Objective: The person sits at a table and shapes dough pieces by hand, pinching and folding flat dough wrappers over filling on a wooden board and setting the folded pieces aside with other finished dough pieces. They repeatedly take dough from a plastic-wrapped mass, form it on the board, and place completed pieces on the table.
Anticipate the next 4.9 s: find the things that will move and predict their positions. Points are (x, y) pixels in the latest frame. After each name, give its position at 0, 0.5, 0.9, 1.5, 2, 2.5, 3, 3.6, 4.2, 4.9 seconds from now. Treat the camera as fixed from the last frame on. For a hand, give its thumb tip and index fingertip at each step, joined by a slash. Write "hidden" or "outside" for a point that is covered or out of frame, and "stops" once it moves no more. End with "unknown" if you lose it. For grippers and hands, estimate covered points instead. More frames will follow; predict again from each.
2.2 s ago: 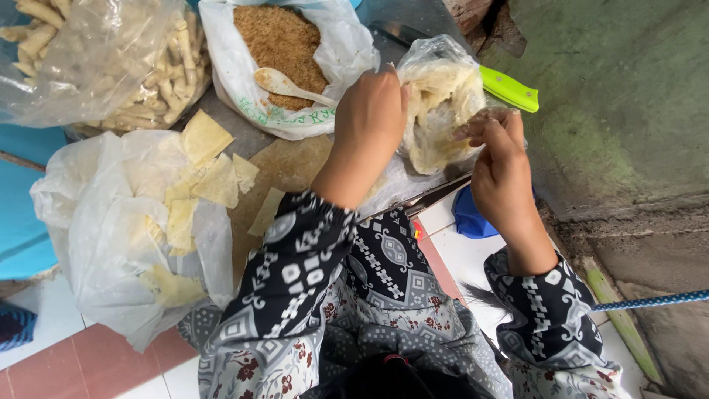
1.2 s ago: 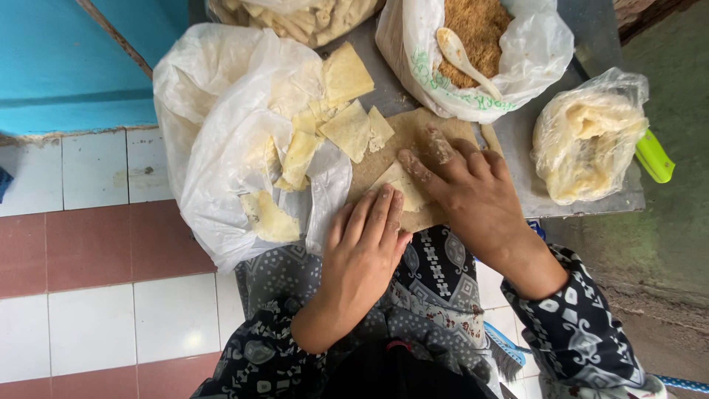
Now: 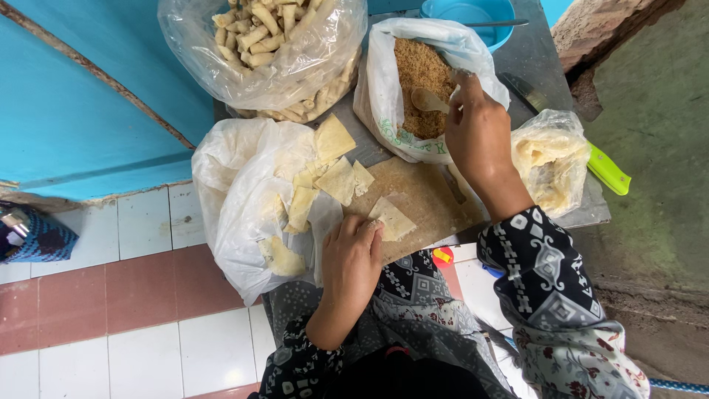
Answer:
white plastic spoon: (434, 103) (440, 99) (438, 162) (409, 221) (413, 211) (432, 117) stops
left hand: (380, 230)/(377, 223) (376, 229)/(375, 222) (361, 227)/(355, 221) (365, 222)/(361, 223) (367, 225)/(360, 218) (370, 227)/(363, 226) (384, 231)/(377, 222) (385, 235)/(380, 223) (386, 236)/(384, 224) (379, 241)/(386, 228)
right hand: (459, 109)/(457, 78) (469, 98)/(483, 68) (478, 163)/(498, 134) (437, 234)/(439, 214) (442, 231)/(434, 217) (422, 203)/(432, 149) (412, 227)/(415, 175) (412, 228)/(421, 176) (410, 234)/(398, 200) (407, 229)/(418, 196)

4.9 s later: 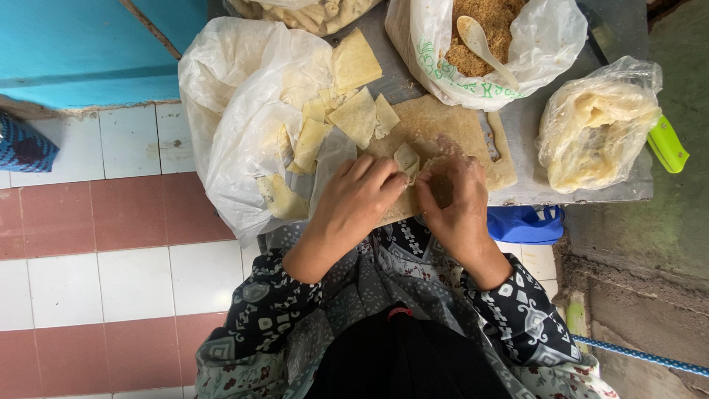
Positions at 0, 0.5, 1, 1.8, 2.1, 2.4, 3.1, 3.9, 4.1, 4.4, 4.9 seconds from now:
pale dough wrapper: (407, 163) (407, 159) (404, 161) (409, 156) (408, 157) (401, 158) (401, 142) hidden hidden hidden hidden
left hand: (389, 192)/(399, 178) (401, 179)/(394, 170) (396, 178)/(386, 174) (396, 180)/(399, 152) (397, 174)/(393, 162) (396, 186)/(389, 153) (328, 128)/(313, 83) (218, 97)/(196, 61) (227, 102)/(209, 69) (255, 106)/(250, 85) (352, 96)/(351, 72)
right hand: (421, 183)/(441, 148) (415, 181)/(424, 153) (414, 181)/(429, 138) (410, 183)/(420, 135) (406, 178)/(416, 132) (404, 183)/(418, 142) (413, 156)/(418, 104) unknown

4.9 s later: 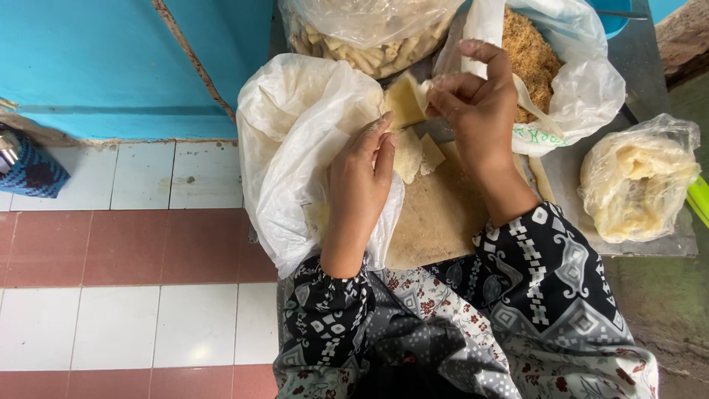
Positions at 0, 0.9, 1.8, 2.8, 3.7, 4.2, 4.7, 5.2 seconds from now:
pale dough wrapper: (422, 93) (471, 230) (518, 249) (468, 254) (466, 261) (458, 260) (455, 260) (377, 266)
pale dough wrapper: hidden hidden hidden hidden hidden hidden (470, 233) (441, 197)
left hand: (391, 138)/(391, 117) (416, 217)/(417, 205) (414, 263)/(408, 246) (413, 266)/(414, 252) (442, 250)/(442, 240) (431, 260)/(427, 251) (373, 246)/(380, 243) (326, 242)/(326, 233)
right hand: (436, 91)/(464, 50) (445, 224)/(487, 168) (473, 245)/(487, 182) (438, 266)/(453, 245) (470, 249)/(496, 228) (443, 265)/(465, 241) (499, 224)/(516, 201) (435, 187)/(455, 158)

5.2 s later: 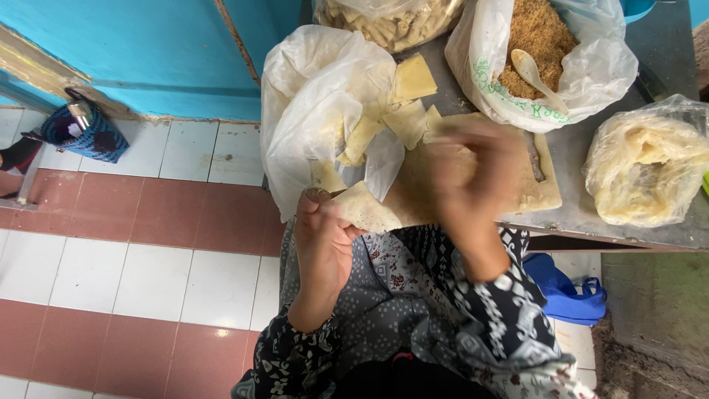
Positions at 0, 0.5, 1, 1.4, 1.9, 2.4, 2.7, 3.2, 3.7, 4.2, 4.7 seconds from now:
pale dough wrapper: (363, 209) (425, 234) (457, 174) (447, 182) (447, 182) (447, 182) (447, 182) (447, 182) (447, 182) (464, 178) (454, 180)
pale dough wrapper: (440, 167) (408, 121) stops
small torn dough scrap: (432, 123) (432, 123) (432, 123) (443, 125) (439, 163) (403, 163) (419, 131) hidden hidden hidden hidden
left hand: (332, 205)/(334, 198) (423, 233)/(420, 212) (442, 178)/(434, 154) (412, 154)/(408, 129) (440, 171)/(433, 157) (391, 165)/(392, 149) (329, 153)/(331, 144) (337, 138)/(340, 130) (442, 173)/(450, 155) (415, 208)/(431, 194) (416, 217)/(420, 197)
right hand: (435, 155)/(452, 125) (453, 224)/(466, 177) (467, 155)/(486, 101) (458, 120)/(481, 66) (455, 158)/(480, 93) (423, 163)/(435, 113) (422, 142)/(449, 94) (390, 158)/(396, 103) (462, 178)/(495, 130) (475, 212)/(487, 173) (619, 208)/(606, 182)

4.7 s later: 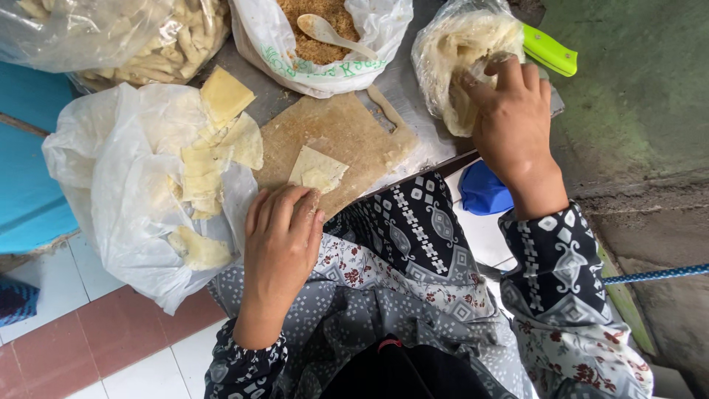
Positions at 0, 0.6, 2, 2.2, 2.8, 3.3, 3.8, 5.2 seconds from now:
white plastic spoon: (330, 35) (330, 35) (330, 35) (335, 31) (330, 13) (330, 11) (343, 12) (369, 50)
left hand: (320, 214)/(313, 194) (328, 214)/(321, 193) (330, 197)/(323, 178) (322, 185)/(314, 178) (315, 186)/(313, 179) (302, 185)/(295, 187) (306, 182)/(297, 185) (311, 183)/(298, 169)
right hand: (485, 103)/(465, 85) (490, 87)/(472, 80) (396, 49)/(378, 29) (382, 29)/outside (375, 17)/outside outside/(373, 4) outside/(389, 13) (416, 42)/outside

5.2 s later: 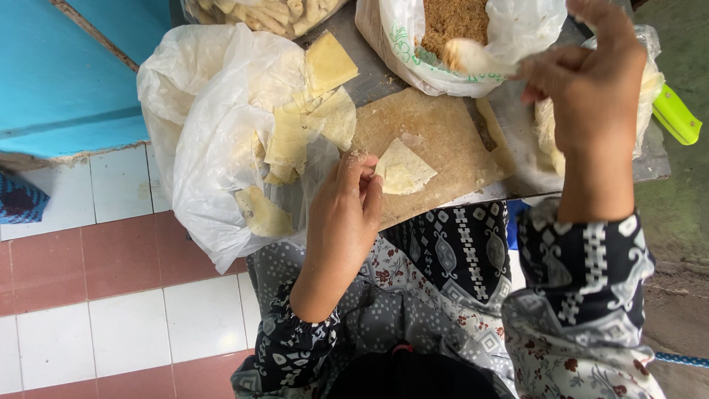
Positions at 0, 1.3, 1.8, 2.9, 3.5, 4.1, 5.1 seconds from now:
white plastic spoon: (479, 59) (463, 25) (467, 36) stops
left hand: (377, 177)/(369, 160) (394, 173)/(384, 159) (396, 183)/(392, 177) (397, 192)/(395, 181) (387, 197)/(393, 179) (398, 185)/(386, 173) (389, 176)/(388, 157)
right hand: (531, 65)/(570, 7) (513, 64)/(552, 0) (433, 175)/(452, 97) (425, 189)/(419, 153) (419, 191)/(435, 138) (411, 181)/(423, 119) (405, 176)/(417, 113)

